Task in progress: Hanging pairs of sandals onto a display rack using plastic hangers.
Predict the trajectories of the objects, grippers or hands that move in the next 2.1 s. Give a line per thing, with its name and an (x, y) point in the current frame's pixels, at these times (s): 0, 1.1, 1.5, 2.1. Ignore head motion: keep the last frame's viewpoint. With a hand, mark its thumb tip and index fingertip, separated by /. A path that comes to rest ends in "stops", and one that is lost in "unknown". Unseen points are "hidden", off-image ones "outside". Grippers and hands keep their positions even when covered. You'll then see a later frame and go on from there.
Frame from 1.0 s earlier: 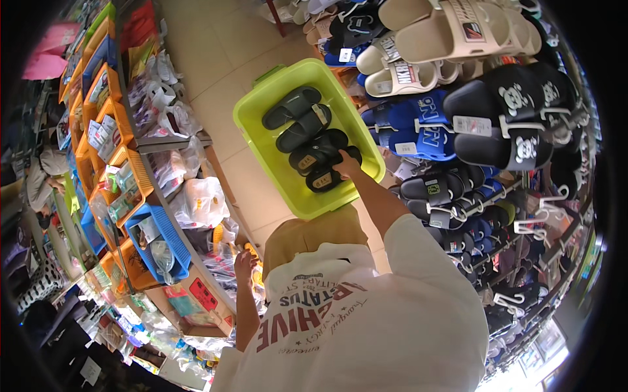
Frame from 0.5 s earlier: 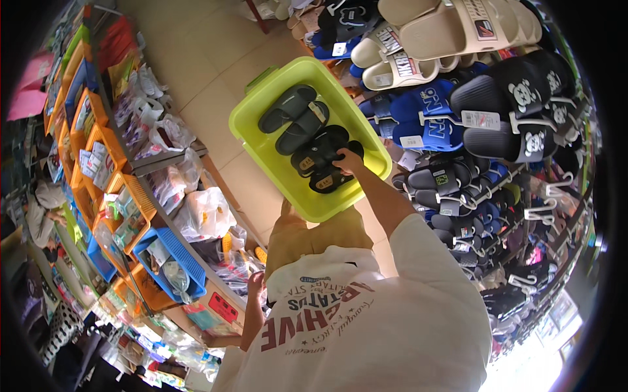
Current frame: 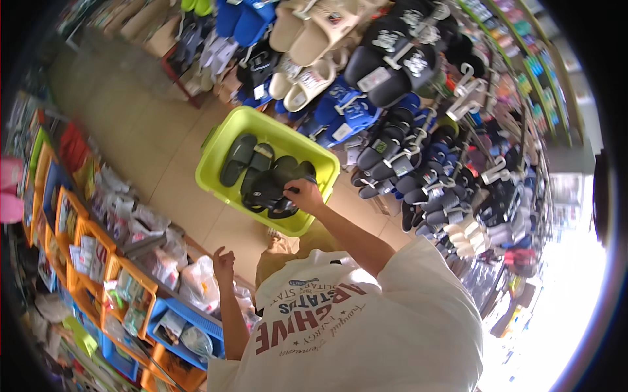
pair of black strapped sandals: (276, 188) (341, 216) (373, 226) (439, 251)
left hand: (231, 253)/(224, 248) (308, 222)/(316, 211) (324, 226)/(329, 213) (403, 264)/(404, 240)
right hand: (286, 193)/(287, 189) (376, 227)/(374, 222) (407, 244)/(407, 239) (460, 256)/(460, 253)

